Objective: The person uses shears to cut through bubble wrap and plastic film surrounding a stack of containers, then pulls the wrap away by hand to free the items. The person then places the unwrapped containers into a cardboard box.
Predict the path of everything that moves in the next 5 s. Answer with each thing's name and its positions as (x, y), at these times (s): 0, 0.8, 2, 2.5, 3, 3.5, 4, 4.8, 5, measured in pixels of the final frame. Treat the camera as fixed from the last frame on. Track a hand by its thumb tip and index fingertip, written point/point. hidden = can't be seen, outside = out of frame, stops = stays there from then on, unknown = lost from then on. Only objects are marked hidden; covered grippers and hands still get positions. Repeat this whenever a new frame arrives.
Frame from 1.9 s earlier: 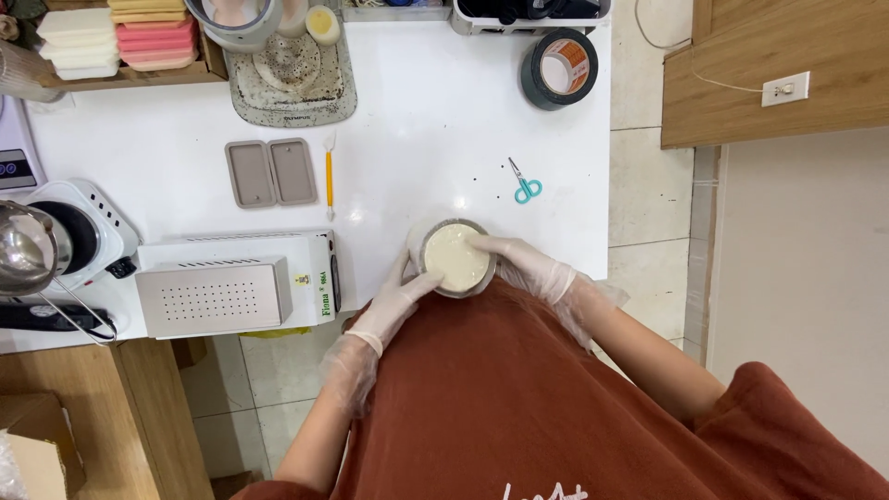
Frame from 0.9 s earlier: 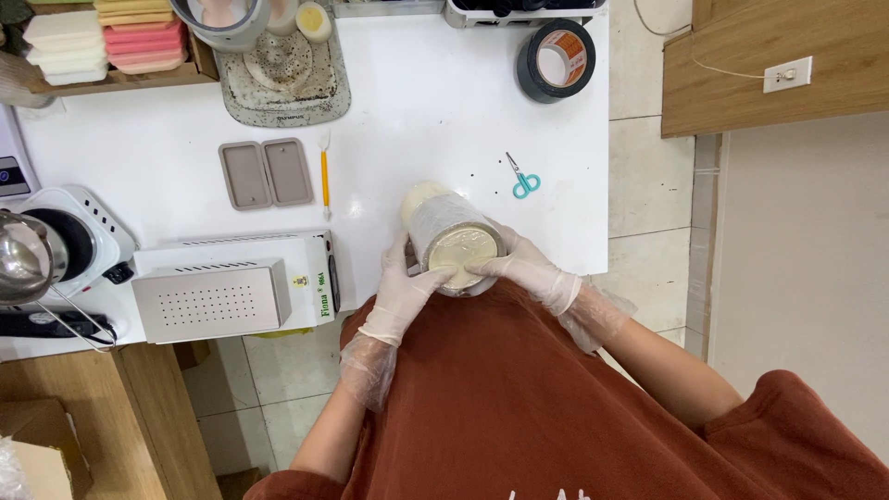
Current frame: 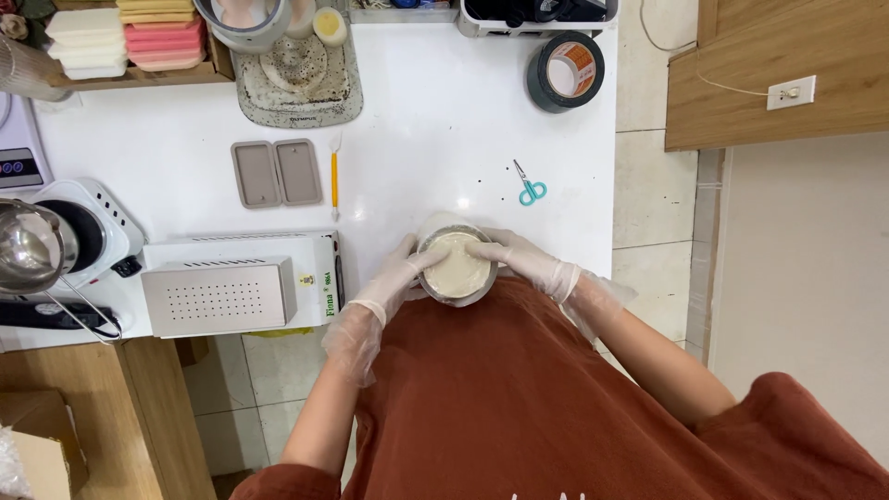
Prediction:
grey tube wrapped in plastic film: (456, 261) (444, 259) (420, 175) (427, 179) (447, 181) (445, 196) (440, 189) (489, 243) (493, 244)
cream ribbed container: hidden hidden (456, 266) (463, 270) (485, 270) (490, 279) (494, 260) hidden hidden
left hand: (442, 245)/(420, 231) (421, 238)/(425, 232) (443, 223)/(359, 159) (446, 231)/(374, 140) (456, 229)/(401, 141) (454, 240)/(396, 153) (493, 238)/(352, 177) (525, 295)/(448, 238) (537, 299)/(434, 201)
right hand: (468, 245)/(465, 232) (469, 242)/(470, 233) (445, 244)/(437, 226) (452, 251)/(449, 227) (504, 222)/(457, 237) (504, 231)/(463, 252) (466, 285)/(487, 209) (534, 331)/(553, 251) (497, 310)/(514, 234)

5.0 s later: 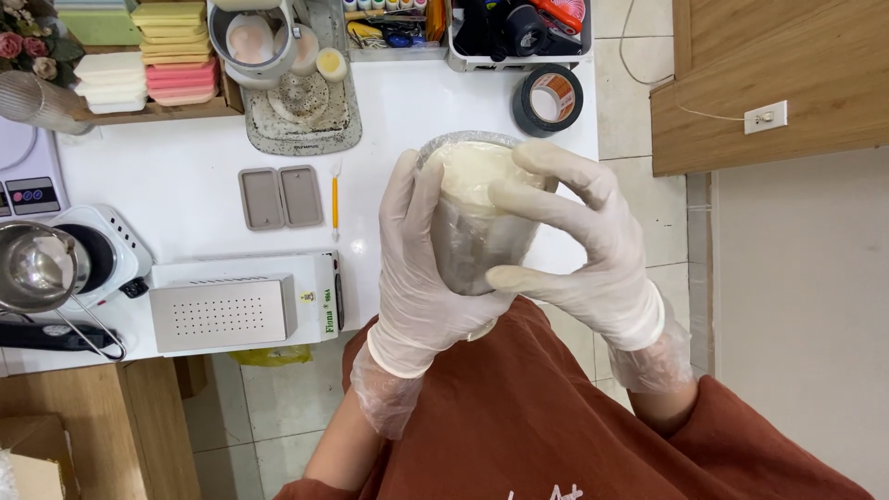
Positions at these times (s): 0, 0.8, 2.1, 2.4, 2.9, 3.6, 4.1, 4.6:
grey tube wrapped in plastic film: (481, 215) (463, 186) (445, 171) (441, 170) (420, 173) (432, 246) hidden hidden
cream ribbed container: hidden (490, 300) (499, 284) (485, 284) (470, 259) (453, 257) (436, 236) (436, 239)
left hand: (525, 275)/(425, 167) (437, 200)/(363, 138) (462, 230)/(414, 148) (468, 250)/(369, 143) (448, 204)/(365, 142) (419, 221)/(385, 223) (467, 284)/(448, 200) (453, 280)/(437, 189)
right hand: (486, 280)/(498, 202) (509, 242)/(470, 187) (475, 294)/(546, 134) (472, 301)/(475, 191) (465, 233)/(446, 228) (483, 233)/(458, 250) (446, 273)/(454, 249) (456, 221)/(459, 223)

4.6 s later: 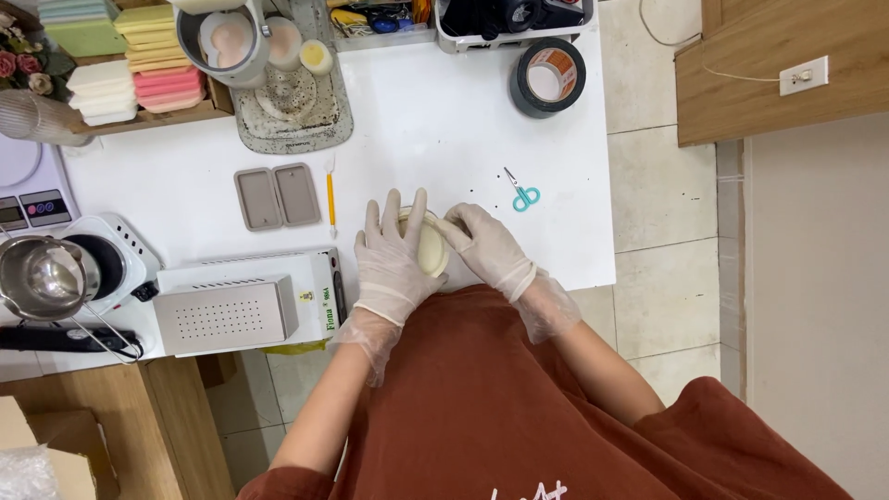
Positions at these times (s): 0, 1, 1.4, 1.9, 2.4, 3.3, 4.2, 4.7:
grey tube wrapped in plastic film: hidden (419, 236) (446, 221) (451, 248) (475, 255) (446, 256) (442, 240) (453, 244)
cream ribbed container: (424, 243) (367, 256) (376, 261) (377, 287) (383, 294) (409, 291) (414, 252) (419, 256)
left hand: (443, 283)/(421, 192) (387, 265)/(333, 229) (371, 263)/(360, 238) (376, 287)/(349, 251) (388, 298)/(359, 254) (417, 281)/(374, 282) (446, 266)/(369, 230) (442, 256)/(378, 230)
right hand: (442, 224)/(449, 224) (465, 228)/(487, 195) (521, 209)/(478, 170) (466, 242)/(443, 194) (497, 237)/(480, 200) (449, 267)/(468, 226) (431, 280)/(431, 206) (442, 282)/(435, 209)

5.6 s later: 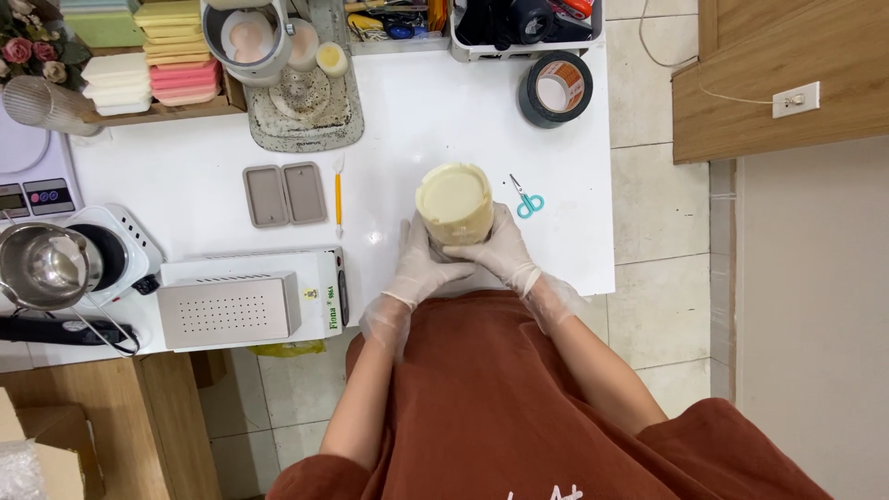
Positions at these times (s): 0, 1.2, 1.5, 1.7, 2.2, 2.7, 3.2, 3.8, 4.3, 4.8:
grey tube wrapped in plastic film: (453, 244) (458, 262) (453, 267) (455, 268) (454, 269) (437, 273) (418, 305) stops
cream ribbed container: (454, 204) (500, 226) (503, 226) (499, 227) (496, 229) (535, 212) (471, 176) (418, 218) (423, 153) (388, 107)
left hand: (475, 268)/(432, 206) (506, 269)/(464, 229) (498, 274)/(455, 237) (494, 271)/(460, 236) (492, 270)/(466, 245) (456, 282)/(421, 240) (438, 324)/(371, 278) (344, 212)/(416, 176) (362, 207)/(359, 199) (370, 301)/(357, 277)
right hand: (447, 252)/(459, 213) (495, 213)/(496, 192) (504, 211)/(504, 193) (498, 213)/(502, 191) (485, 228)/(484, 195) (566, 179)/(525, 182) (502, 145)/(457, 156) (430, 241)/(442, 159) (444, 145)/(433, 154) (393, 95)/(424, 95)

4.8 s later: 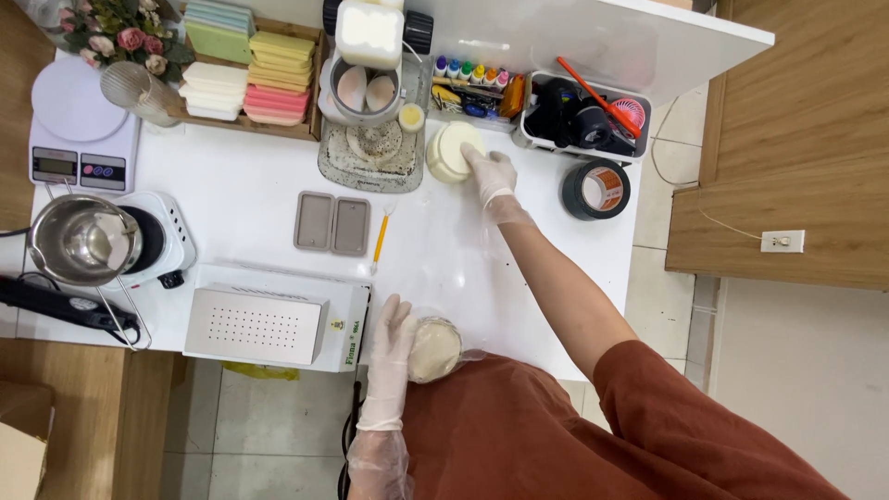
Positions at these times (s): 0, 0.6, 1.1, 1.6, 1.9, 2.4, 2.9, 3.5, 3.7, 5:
grey tube wrapped in plastic film: (432, 349) (441, 324) (457, 295) (473, 298) (465, 301) (483, 265) (508, 286) (503, 296) (487, 305) (483, 361)
round cream lid: hidden hidden hidden hidden hidden (509, 283) (525, 340) (490, 373) (485, 353) (446, 204)
left hand: (409, 320)/(395, 295) (455, 338)/(423, 296) (444, 291)/(425, 296) (454, 316)/(418, 284) (422, 275)/(433, 294) (510, 292)/(451, 249) (533, 372)/(489, 251) (508, 324)/(479, 236) (513, 352)/(472, 214) outside/(476, 365)
right hand: (464, 143)/(484, 150) (481, 306)/(506, 279) (501, 292)/(502, 284) (489, 314)/(500, 298) (497, 295)/(505, 278) (541, 284)/(533, 258) (564, 342)/(580, 272) (579, 388)/(597, 350) (619, 476)/(597, 403) (623, 403)/(663, 344)

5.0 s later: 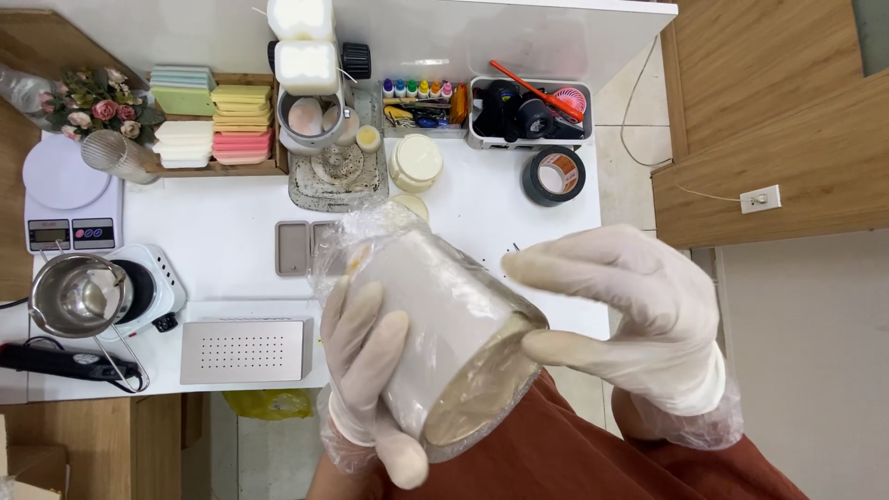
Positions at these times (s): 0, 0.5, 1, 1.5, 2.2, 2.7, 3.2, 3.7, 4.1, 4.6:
grey tube wrapped in plastic film: (438, 340) (403, 380) (392, 390) (376, 392) (401, 371) (382, 353) (194, 375) (290, 365) (406, 320) (396, 238)
small teal-handled scissors: (526, 254) (526, 254) (526, 254) (526, 254) (526, 254) (526, 254) (529, 264) (523, 261) (525, 263) (542, 262)
left hand: (385, 476)/(395, 323) (388, 451)/(359, 357) (352, 465)/(376, 399) (289, 358)/(438, 317) (365, 359)/(490, 319) (303, 334)/(436, 292) (248, 384)/(353, 290) (350, 390)/(404, 302) (367, 391)/(403, 310) (360, 326)/(343, 235)
right hand: (524, 327)/(535, 259) (465, 347)/(463, 315) (470, 272)/(460, 255) (443, 329)/(416, 290) (459, 306)/(457, 283) (591, 184)/(583, 197) (531, 278)/(543, 272) (516, 276)/(532, 278) (531, 269)/(543, 269) (536, 276)/(536, 277)

